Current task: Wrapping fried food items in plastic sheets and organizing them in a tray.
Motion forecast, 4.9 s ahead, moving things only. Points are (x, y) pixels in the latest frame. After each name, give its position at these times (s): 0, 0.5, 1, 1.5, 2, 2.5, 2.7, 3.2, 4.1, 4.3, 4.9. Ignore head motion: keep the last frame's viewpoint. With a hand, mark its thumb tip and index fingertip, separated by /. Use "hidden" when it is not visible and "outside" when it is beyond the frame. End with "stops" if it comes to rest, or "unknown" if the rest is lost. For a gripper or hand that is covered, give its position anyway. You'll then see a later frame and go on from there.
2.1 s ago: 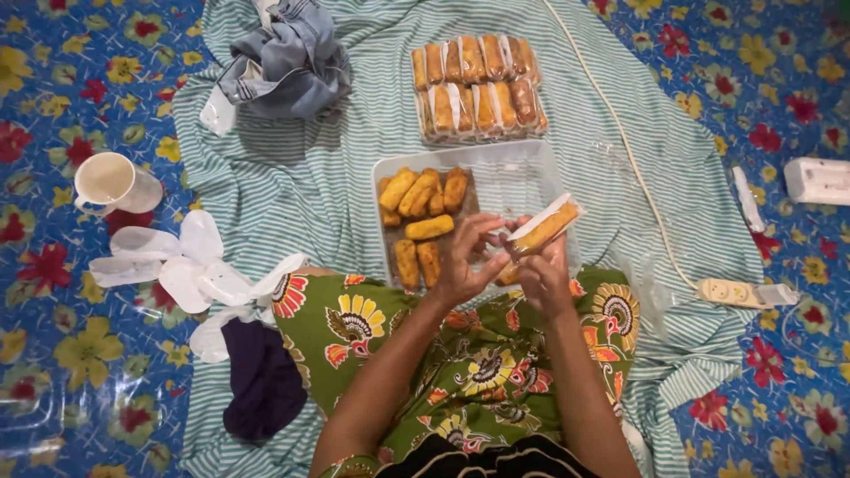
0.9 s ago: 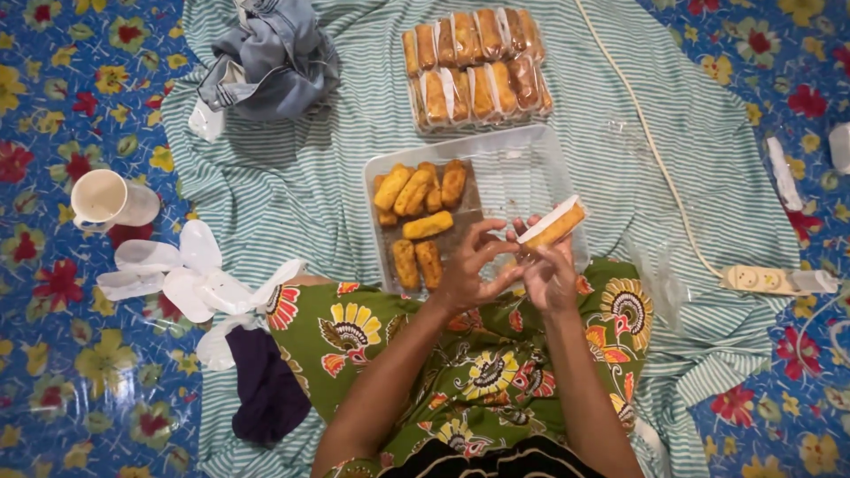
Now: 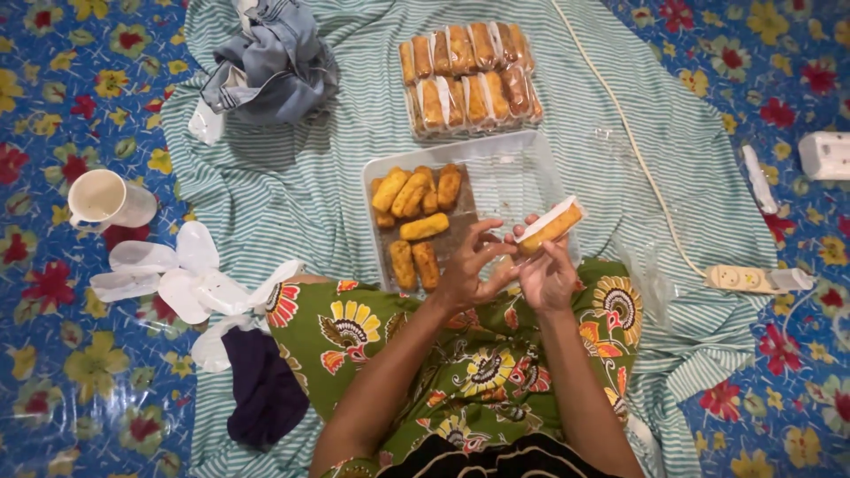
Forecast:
left hand: (519, 271)/(516, 249) (513, 270)/(509, 264) (503, 265)/(511, 264) (510, 264)/(514, 257) (510, 258)/(515, 258) (511, 264)/(511, 259) (512, 266)/(508, 258) (513, 270)/(511, 263) (514, 266)/(512, 263) (511, 259)/(509, 259) (508, 252)/(500, 255)
right hand: (547, 240)/(552, 221) (546, 245)/(549, 227) (525, 260)/(547, 228) (523, 258)/(541, 232) (528, 252)/(540, 227) (530, 253)/(541, 225) (529, 256)/(538, 234) (540, 249)/(539, 230) (549, 244)/(547, 222) (534, 260)/(546, 228) (511, 253)/(536, 224)

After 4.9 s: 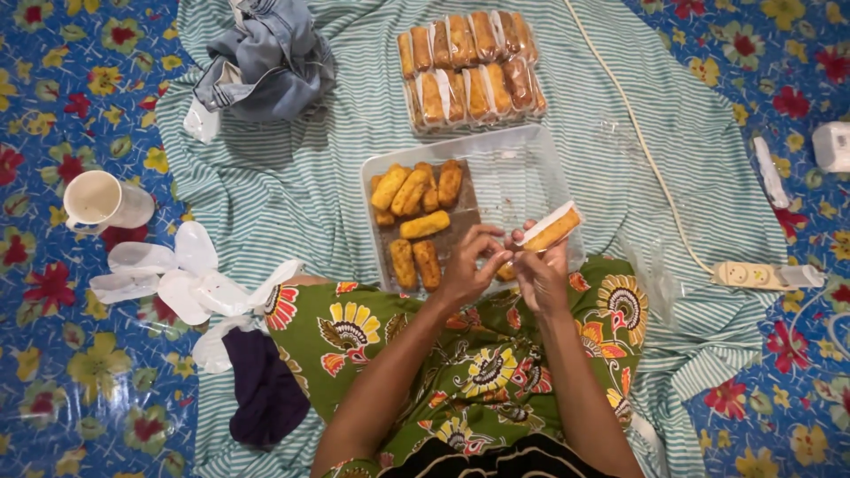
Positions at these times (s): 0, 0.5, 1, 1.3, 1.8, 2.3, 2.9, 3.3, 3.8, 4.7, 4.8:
fried snack in clear plastic wrapper with white liner: (550, 228) (563, 233) (570, 236) (581, 232) (575, 230) (560, 231) (551, 232) (535, 243) (524, 262) stops
left hand: (510, 255)/(502, 257) (511, 268)/(509, 265) (500, 267)/(499, 268) (491, 253)/(485, 245) (500, 261)/(503, 245) (508, 259)/(510, 256) (510, 260)/(509, 256) (510, 264)/(510, 258) (510, 274)/(503, 269) (501, 251)/(492, 250) (495, 242)/(490, 243)
right hand: (513, 255)/(539, 225) (523, 256)/(558, 232) (528, 258)/(565, 234) (539, 254)/(577, 230) (534, 251)/(569, 225) (526, 253)/(551, 226) (556, 234)/(547, 216) (536, 247)/(522, 233) (520, 268)/(508, 257) (513, 280)/(513, 253) (511, 282)/(511, 255)

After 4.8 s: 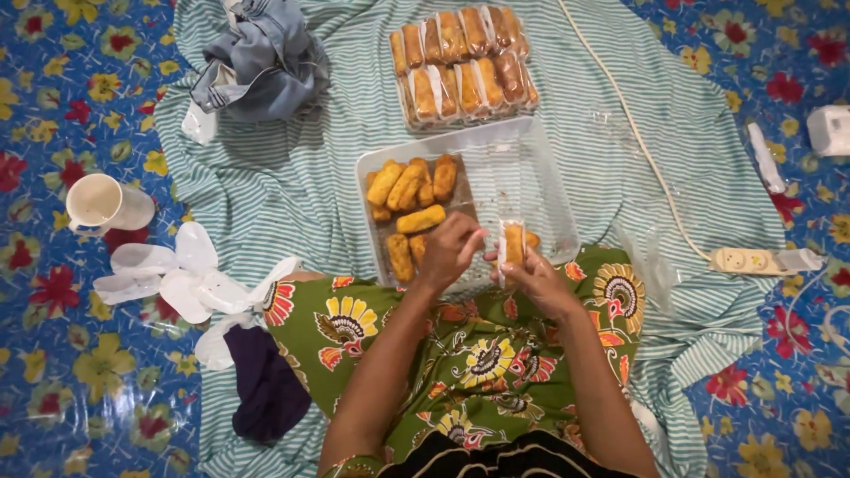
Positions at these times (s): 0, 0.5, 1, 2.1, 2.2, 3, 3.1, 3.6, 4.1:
fried snack in clear plastic wrapper with white liner: (511, 251) (502, 266) (516, 266) (521, 277) (520, 278) (511, 272) (511, 271) (507, 272) (504, 275)
left hand: (486, 232)/(481, 233) (497, 242)/(495, 227) (486, 234)/(483, 236) (477, 247)/(477, 243) (477, 247)/(477, 243) (491, 244)/(492, 240) (495, 245)/(494, 236) (495, 245)/(498, 235) (489, 246)/(492, 242)
right hand: (503, 271)/(502, 245) (493, 304)/(494, 257) (508, 304)/(509, 263) (510, 310)/(511, 271) (510, 310)/(511, 272) (508, 306)/(503, 263) stops

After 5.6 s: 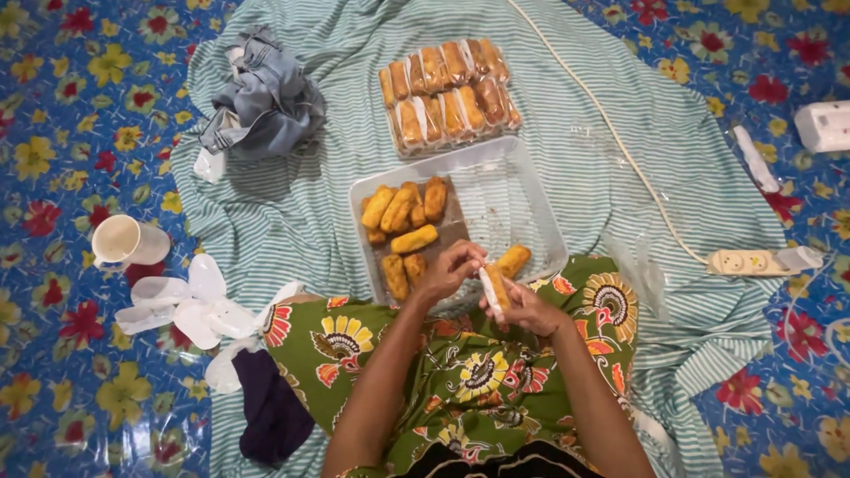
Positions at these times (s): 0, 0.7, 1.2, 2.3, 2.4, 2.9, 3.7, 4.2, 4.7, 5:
right hand: (498, 320)/(486, 276) (497, 318)/(487, 270) (499, 319)/(487, 273) (500, 323)/(489, 274) (500, 321)/(490, 274) (493, 318)/(496, 260) stops

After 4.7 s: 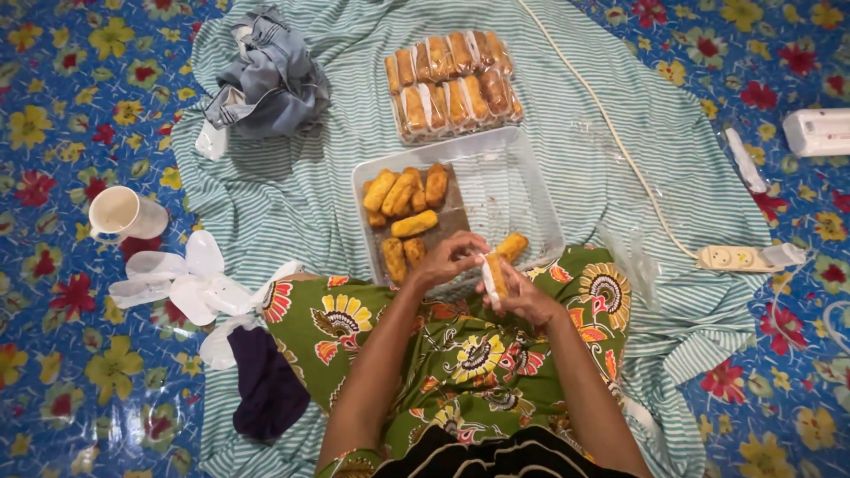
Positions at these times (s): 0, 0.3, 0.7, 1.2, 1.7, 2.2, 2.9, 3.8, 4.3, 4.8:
left hand: (482, 263)/(485, 253) (482, 263)/(483, 253) (484, 259)/(485, 251) (485, 256)/(487, 247) (486, 255)/(487, 245) (467, 234)/(462, 222) (466, 237)/(463, 231) (486, 245)/(485, 241) stops

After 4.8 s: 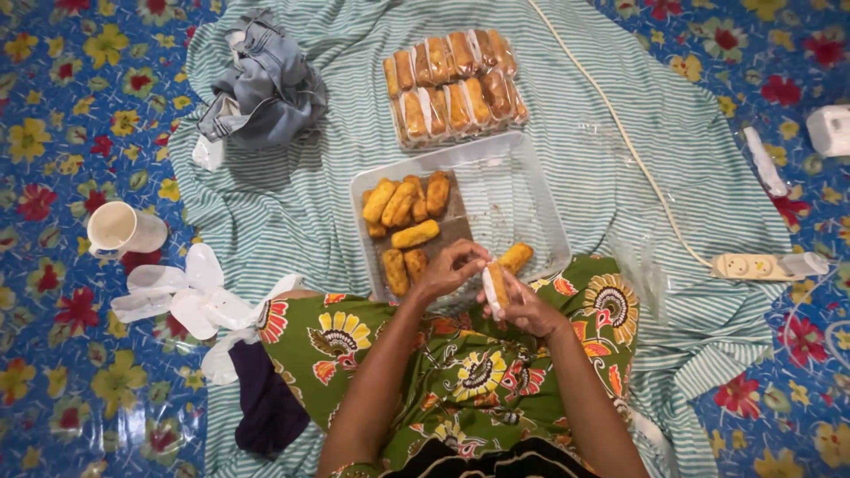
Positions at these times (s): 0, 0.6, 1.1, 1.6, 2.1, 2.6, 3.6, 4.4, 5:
fried snack in clear plastic wrapper with white liner: (495, 289) (495, 290) (496, 289) (495, 274) (496, 269) stops
left hand: (484, 264)/(486, 258) (483, 269)/(484, 263) (484, 269)/(486, 259) (479, 252)/(479, 250) (480, 252)/(481, 243) (481, 251)/(485, 240) (480, 260)/(482, 245) (484, 261)/(488, 243) (484, 256)/(489, 240)
right hand: (497, 316)/(491, 262) (498, 317)/(493, 263) (498, 314)/(496, 263) (503, 301)/(492, 253) (503, 292)/(488, 248) (505, 289)/(487, 246) (505, 291)/(493, 251) (506, 287)/(489, 246) (505, 286)/(487, 245)

